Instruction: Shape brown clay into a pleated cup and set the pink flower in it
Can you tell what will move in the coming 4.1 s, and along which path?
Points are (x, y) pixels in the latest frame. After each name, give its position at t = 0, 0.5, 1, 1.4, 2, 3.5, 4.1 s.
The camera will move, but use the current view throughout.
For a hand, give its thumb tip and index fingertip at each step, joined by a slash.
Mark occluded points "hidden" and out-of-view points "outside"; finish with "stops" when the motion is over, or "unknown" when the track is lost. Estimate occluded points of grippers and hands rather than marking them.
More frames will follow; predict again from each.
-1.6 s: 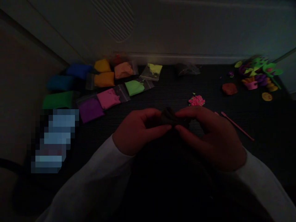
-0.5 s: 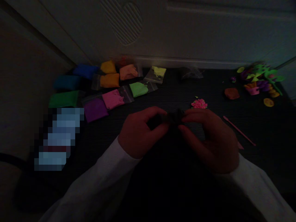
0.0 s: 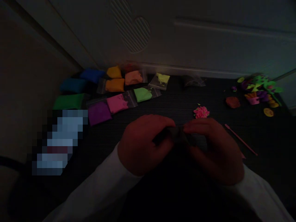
dark brown clay piece: (177, 135) (182, 140) (181, 137) (182, 135) (175, 142) (189, 128) (183, 125)
left hand: (171, 136)/(176, 129) (174, 139)/(183, 135) (167, 138)/(181, 128) (164, 135)/(180, 136) (160, 135)/(177, 128) (170, 138)/(176, 111) (178, 134)/(177, 124)
right hand: (188, 141)/(184, 132) (190, 142)/(186, 136) (192, 141)/(187, 127) (191, 138)/(186, 124) (186, 143)/(178, 128) (190, 141)/(185, 133) (182, 135)/(183, 128)

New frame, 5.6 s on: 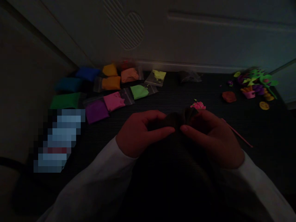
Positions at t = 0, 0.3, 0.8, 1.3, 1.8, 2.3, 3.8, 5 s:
dark brown clay piece: (181, 119) (182, 120) (179, 122) (178, 122) (178, 123) (179, 125) (178, 121) (177, 121)
left hand: (176, 130)/(171, 127) (175, 137)/(173, 127) (172, 136)/(171, 129) (171, 134)/(170, 128) (172, 133)/(172, 129) (173, 135)/(171, 131) (172, 131)/(173, 124) (168, 123)/(169, 120)
right hand: (180, 131)/(183, 120) (181, 128)/(182, 121) (179, 133)/(179, 127) (178, 134)/(180, 130) (175, 141)/(174, 127) (178, 138)/(176, 119) (181, 132)/(181, 109) (182, 131)/(183, 116)

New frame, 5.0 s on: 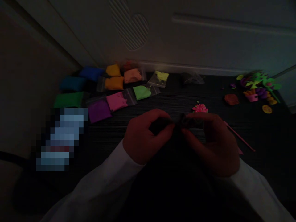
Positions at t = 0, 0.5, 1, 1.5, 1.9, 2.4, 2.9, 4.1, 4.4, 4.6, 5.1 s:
dark brown clay piece: (180, 123) (182, 118) (181, 121) (180, 121) (180, 122) (182, 124) (183, 122) (184, 131) (190, 131) (187, 132) (190, 132)
left hand: (171, 125)/(171, 122) (170, 121)/(167, 115) (173, 121)/(169, 119) (168, 122)/(169, 118) (171, 124)/(172, 119) (174, 130)/(179, 121) (173, 129)/(178, 119) (170, 136)/(182, 119) (171, 138)/(185, 117) (171, 136)/(189, 122) (174, 136)/(191, 120)
right hand: (185, 133)/(187, 118) (184, 129)/(188, 114) (182, 132)/(186, 119) (181, 132)/(185, 118) (182, 132)/(185, 119) (182, 132)/(186, 120) (181, 133)/(186, 119) (189, 137)/(190, 126) (197, 141)/(197, 134) (196, 143)/(192, 137) (195, 141)/(195, 131)

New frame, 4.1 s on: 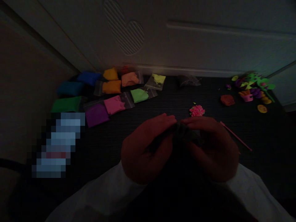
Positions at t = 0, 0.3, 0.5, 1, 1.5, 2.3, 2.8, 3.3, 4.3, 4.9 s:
dark brown clay piece: (180, 134) (185, 133) (183, 135) (186, 134) (182, 118) (181, 119) (180, 119) (179, 120) (177, 121) (177, 121)
left hand: (167, 138)/(178, 122) (168, 141)/(179, 120) (168, 138)/(184, 125) (171, 139)/(186, 123) (168, 128)/(171, 119) (171, 128)/(173, 123) (175, 127)/(171, 121) (174, 126)/(172, 121) (168, 127)/(168, 121) (169, 124)/(166, 115)
right hand: (185, 139)/(186, 128) (193, 142)/(192, 136) (192, 145)/(187, 139) (192, 143)/(190, 134) (187, 127)/(194, 116) (181, 129)/(187, 118) (180, 130)/(185, 118) (176, 132)/(185, 118) (178, 132)/(187, 120) (178, 130)/(187, 119)

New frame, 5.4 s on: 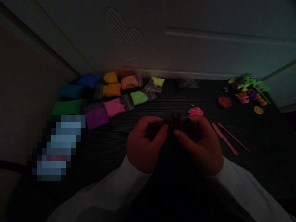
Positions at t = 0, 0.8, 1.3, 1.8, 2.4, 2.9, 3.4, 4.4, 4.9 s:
dark brown clay piece: (174, 125) (173, 125) (177, 121) (177, 119) (177, 120) (177, 121) stops
left hand: (167, 126)/(163, 121) (168, 127)/(163, 121) (171, 126)/(164, 120) (171, 125)/(164, 119) (171, 126)/(167, 122) (169, 127)/(167, 127) (167, 127)/(165, 121) (170, 129)/(170, 126) (169, 128)/(171, 120)
right hand: (174, 134)/(183, 122) (174, 134)/(183, 124) (175, 132)/(186, 120) (178, 129)/(187, 120) (177, 130)/(187, 119) (176, 130)/(186, 120) stops

